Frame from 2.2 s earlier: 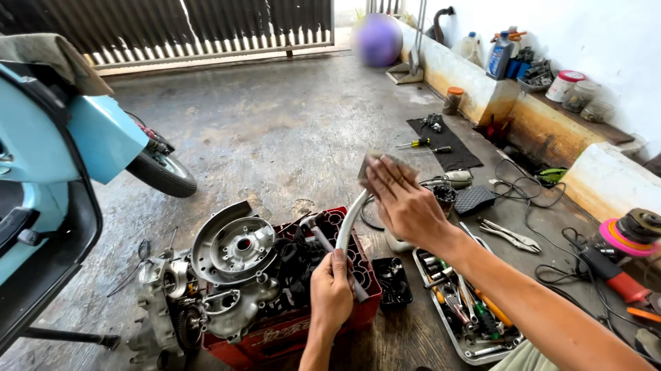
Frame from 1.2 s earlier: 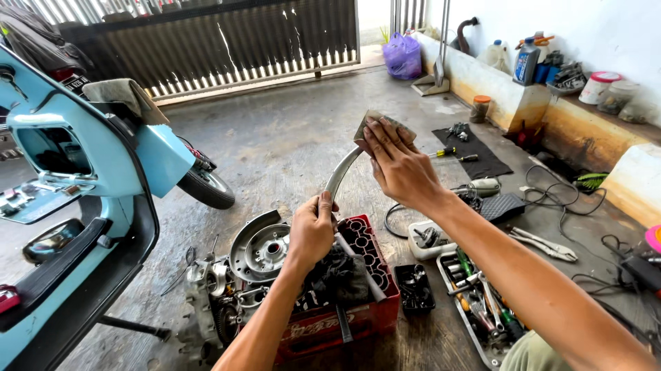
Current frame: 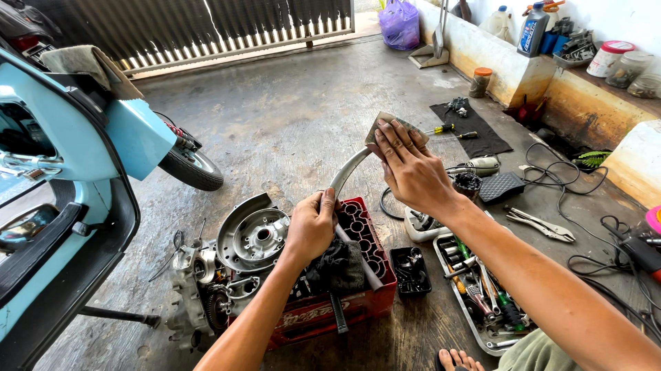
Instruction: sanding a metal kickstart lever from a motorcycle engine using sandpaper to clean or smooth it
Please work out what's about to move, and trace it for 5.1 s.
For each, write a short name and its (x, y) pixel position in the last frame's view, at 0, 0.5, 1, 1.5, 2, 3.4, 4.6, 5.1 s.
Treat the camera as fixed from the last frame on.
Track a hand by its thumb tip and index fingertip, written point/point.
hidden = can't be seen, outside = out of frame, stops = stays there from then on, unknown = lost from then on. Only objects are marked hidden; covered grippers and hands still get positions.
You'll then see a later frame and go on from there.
metal kickstart lever: (342, 175) (340, 179) (350, 182) (323, 214) (293, 256) (351, 189) (377, 193) (378, 196)
reddish-brown sandpaper: (393, 131) (390, 136) (403, 145) (377, 168) (338, 209) (404, 150) (417, 158) (417, 155)
left hand: (333, 191)/(342, 215) (331, 195)/(341, 219) (343, 198)/(349, 220) (313, 236)/(319, 260) (281, 282)/(288, 305) (343, 208)/(352, 231) (372, 207)/(383, 220) (371, 212)/(382, 221)
right hand: (384, 165)/(375, 135) (382, 172)/(373, 140) (394, 177)/(388, 145) (371, 201)/(365, 168) (339, 242)/(324, 214) (394, 183)/(388, 151) (415, 187)/(409, 156) (417, 180)/(411, 143)

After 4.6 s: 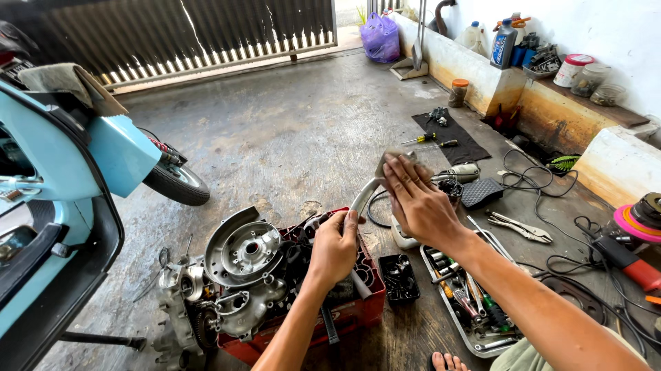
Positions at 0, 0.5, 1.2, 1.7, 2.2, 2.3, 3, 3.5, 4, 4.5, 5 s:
metal kickstart lever: (359, 200) (361, 203) (360, 208) (360, 214) (351, 224) (350, 226) (355, 220) (352, 229) (349, 243) (360, 256) (357, 252)
reddish-brown sandpaper: (397, 166) (395, 163) (400, 168) (397, 174) (385, 186) (380, 189) (387, 173) (365, 200) (364, 220) (381, 215) (378, 217)
left hand: (355, 213)/(366, 226) (355, 219)/(366, 227) (353, 227)/(363, 241) (352, 231)/(364, 246) (345, 238)/(355, 252) (344, 237)/(355, 252) (348, 241)/(353, 259) (346, 242)/(358, 258) (343, 251)/(358, 263) (352, 275)/(367, 284) (349, 272)/(361, 284)
right hand: (396, 194)/(389, 164) (397, 186)/(390, 152) (389, 200)/(387, 168) (387, 206)/(383, 175) (378, 213)/(372, 184) (377, 214)/(370, 186) (381, 210)/(373, 180) (369, 227)/(355, 199) (379, 225)/(360, 198) (383, 242)/(369, 215) (378, 248)/(359, 226)

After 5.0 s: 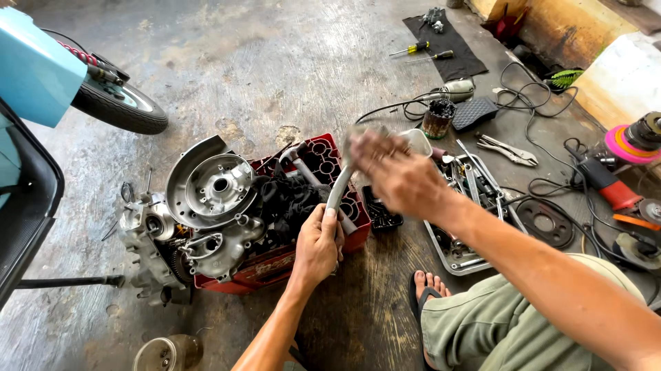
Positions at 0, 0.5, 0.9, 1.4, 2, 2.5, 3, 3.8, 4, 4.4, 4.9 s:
metal kickstart lever: (340, 185) (336, 194) (337, 179) (335, 161) (334, 133) (328, 118) (341, 118) (351, 124) (347, 123) (348, 124) (353, 134)
reddish-brown sandpaper: (366, 144) (350, 163) (374, 121) (374, 107) (375, 80) (399, 50) (417, 60) (420, 46) (410, 46) (410, 38) (379, 72)
left hand: (330, 208)/(345, 220) (331, 204)/(344, 223) (325, 212)/(341, 231) (322, 188)/(336, 210) (323, 158)/(329, 182) (329, 157)/(328, 147) (332, 156)/(347, 139) (346, 165)/(347, 133) (342, 166)/(345, 132) (343, 166)/(345, 131) (351, 169)/(358, 143)
right hand: (364, 182)/(342, 156) (363, 181)/(338, 159) (366, 181)/(342, 153) (373, 149)/(359, 114) (367, 127)/(354, 90) (387, 105)/(378, 66) (430, 73)/(404, 84) (442, 59)/(407, 55) (417, 74)/(396, 50) (396, 66)/(391, 42) (378, 105)/(371, 59)

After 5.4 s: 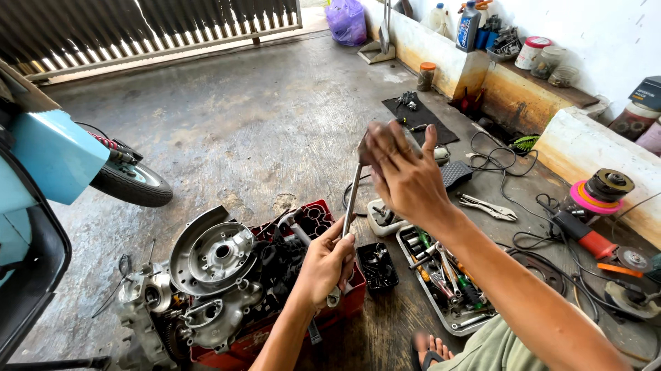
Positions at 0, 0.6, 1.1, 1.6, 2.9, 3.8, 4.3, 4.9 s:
metal kickstart lever: (351, 203) (360, 210) (362, 207) (362, 209) (361, 216) (359, 220) stops
reddish-brown sandpaper: (373, 145) (380, 150) (392, 137) (382, 147) (380, 162) (382, 172) (378, 173) (373, 182)
left hand: (354, 235)/(359, 210) (363, 241)/(367, 216) (365, 242)/(366, 216) (366, 244)/(368, 217) (365, 251)/(362, 226) (361, 252)/(357, 229) (362, 253)/(360, 228) (362, 254)/(364, 230)
right hand: (366, 177)/(362, 142) (371, 168)/(378, 136) (382, 158)/(388, 142) (376, 159)/(382, 147) (375, 163)/(386, 159) (378, 161)/(388, 162) (378, 164)/(388, 165) (369, 181)/(384, 186)

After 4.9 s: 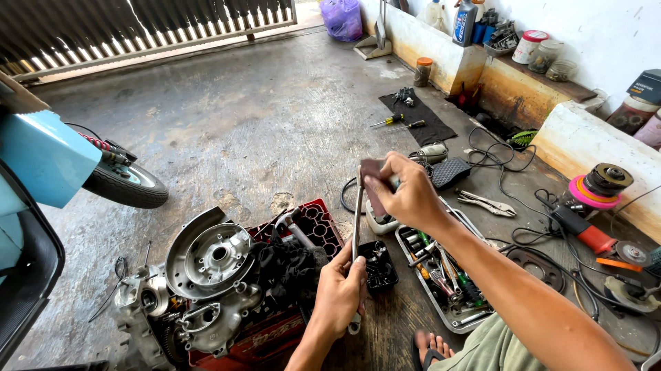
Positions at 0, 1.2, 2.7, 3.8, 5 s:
reddish-brown sandpaper: (373, 183) (380, 176) (392, 175) stops
left hand: (363, 257)/(364, 232) (364, 259)/(360, 235) (355, 264)/(349, 231) (355, 264)/(348, 232) (360, 262)/(353, 233)
right hand: (368, 183)/(383, 187) (377, 176)/(386, 176) (387, 172)/(395, 171) (389, 169)/(397, 169) (381, 177)/(394, 174)

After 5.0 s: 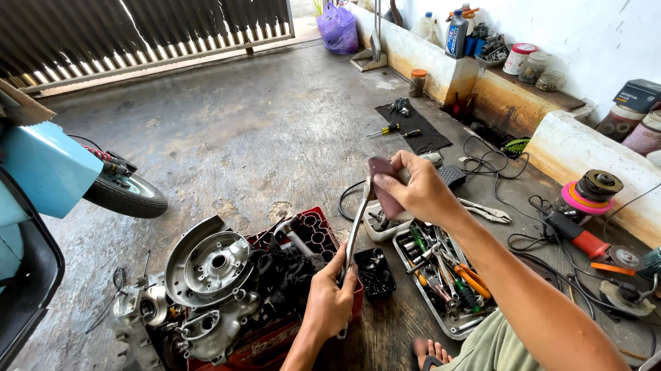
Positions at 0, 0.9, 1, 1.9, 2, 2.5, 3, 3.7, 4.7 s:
right hand: (375, 184)/(388, 182) (381, 173)/(389, 168) (376, 187)/(385, 181) (375, 185)/(384, 180) (380, 177)/(387, 173) (375, 179)/(377, 172) stops

